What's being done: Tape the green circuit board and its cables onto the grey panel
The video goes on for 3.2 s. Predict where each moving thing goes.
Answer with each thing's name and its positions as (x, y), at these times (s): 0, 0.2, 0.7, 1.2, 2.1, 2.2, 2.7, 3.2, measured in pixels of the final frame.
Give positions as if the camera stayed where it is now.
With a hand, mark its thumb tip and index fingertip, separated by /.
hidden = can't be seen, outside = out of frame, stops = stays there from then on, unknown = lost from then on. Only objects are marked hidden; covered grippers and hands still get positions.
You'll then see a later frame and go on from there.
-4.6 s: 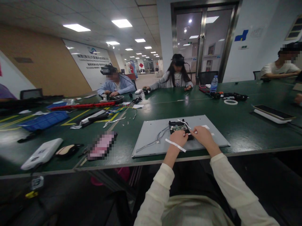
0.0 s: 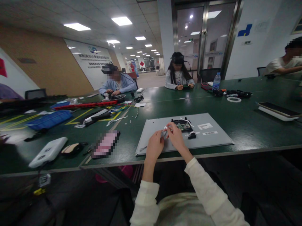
white tape strip: (166, 128) (163, 122) (166, 130) (167, 131) stops
left hand: (161, 138)/(165, 131) (162, 139)/(165, 132) (160, 132)/(163, 127) (164, 129)/(166, 126) (166, 131)/(167, 127) (167, 132)/(167, 127) (172, 137)/(167, 126) (162, 130)/(156, 122)
right hand: (168, 128)/(166, 127) (167, 128)/(166, 126) (169, 133)/(168, 131) (170, 133)/(169, 130) (174, 132)/(171, 131) (179, 131)/(175, 129) (197, 138)/(193, 127) (201, 149)/(193, 133)

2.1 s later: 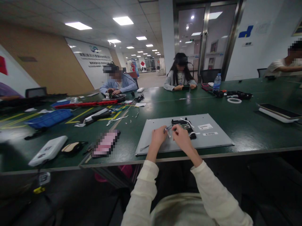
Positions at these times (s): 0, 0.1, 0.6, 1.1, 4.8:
grey panel: (183, 135) (183, 135) (183, 135) (182, 135) (234, 116)
green circuit board with black bracket and cables: (183, 126) (183, 126) (183, 126) (183, 126) (227, 110)
white tape strip: (168, 132) (168, 133) (212, 103) stops
left hand: (166, 131)/(167, 127) (168, 132)/(167, 127) (172, 138)/(167, 126) (162, 130)/(157, 122) (161, 138)/(160, 134)
right hand: (174, 133)/(172, 131) (179, 131)/(176, 129) (197, 139)/(193, 127) (201, 149)/(193, 133) (241, 109)/(237, 108)

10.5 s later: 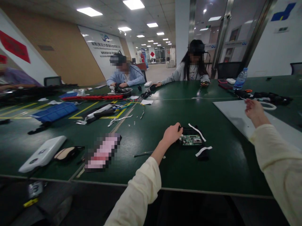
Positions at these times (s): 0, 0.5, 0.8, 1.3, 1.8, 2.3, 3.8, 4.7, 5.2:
grey panel: (259, 124) (259, 124) (259, 124) (259, 124) (265, 127) (258, 126) (237, 137) (245, 141) (234, 130)
white tape strip: (244, 100) (166, 140) (167, 148) (166, 142) (166, 144) (166, 141) (164, 147) stops
white tape strip: (203, 150) (203, 150) (203, 150) (203, 150) (203, 150) (203, 150) (206, 149) (235, 102) (252, 114)
right hand: (248, 102)/(246, 100) (172, 133)/(168, 130) (172, 140)/(171, 133) (214, 120)/(217, 112) (234, 126)/(236, 123) (231, 130)/(231, 125) (212, 140)/(212, 146) (245, 109)/(235, 112) (240, 124)/(249, 118)

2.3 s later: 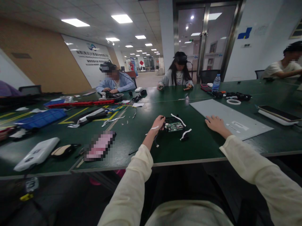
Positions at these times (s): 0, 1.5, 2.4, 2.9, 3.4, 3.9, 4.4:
grey panel: (228, 118) (209, 124) (209, 122) (210, 122) (206, 124) (190, 133) (186, 137)
green circuit board with black bracket and cables: (174, 126) (172, 127) (172, 127) (172, 127) (171, 126) (171, 126) (181, 128)
white tape strip: (154, 129) (151, 132) (151, 132) (151, 132) (150, 132) (146, 128) (162, 128)
white tape strip: (186, 132) (185, 133) (198, 96) (219, 107) (211, 107) (195, 111) (196, 110)
left hand: (165, 118)/(166, 118) (163, 118)/(164, 118) (163, 118)/(163, 118) (162, 119)/(163, 118) (163, 117)/(163, 117) (163, 115)/(164, 115) (174, 119)/(175, 121)
right hand: (206, 120)/(207, 117) (188, 125)/(190, 132) (206, 101)/(202, 104) (213, 116)/(220, 111) (208, 118)/(212, 112) (196, 125)/(196, 116) (195, 123)/(194, 114)

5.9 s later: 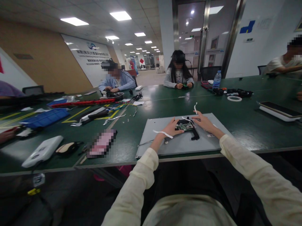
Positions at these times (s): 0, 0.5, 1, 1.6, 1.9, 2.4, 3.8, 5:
white tape strip: (163, 133) (163, 135) (141, 165) (133, 163) (139, 156) (141, 161) (173, 130) (171, 131)
white tape strip: (195, 108) (196, 108) (195, 108) (193, 108) (186, 106) (185, 108) (194, 108) (194, 108)
left hand: (183, 132)/(179, 120) (182, 131)/(178, 119) (153, 140)/(150, 134) (150, 141)/(149, 132) (155, 137)/(154, 131) (156, 139)/(154, 134) (180, 122)/(184, 117) (179, 121)/(181, 117)
right hand: (194, 120)/(194, 112) (194, 122)/(194, 112) (193, 121)/(193, 111) (190, 120)/(191, 110) (185, 127)/(185, 110) (186, 131)/(184, 112) (190, 120)/(192, 111) (191, 119)/(192, 111)

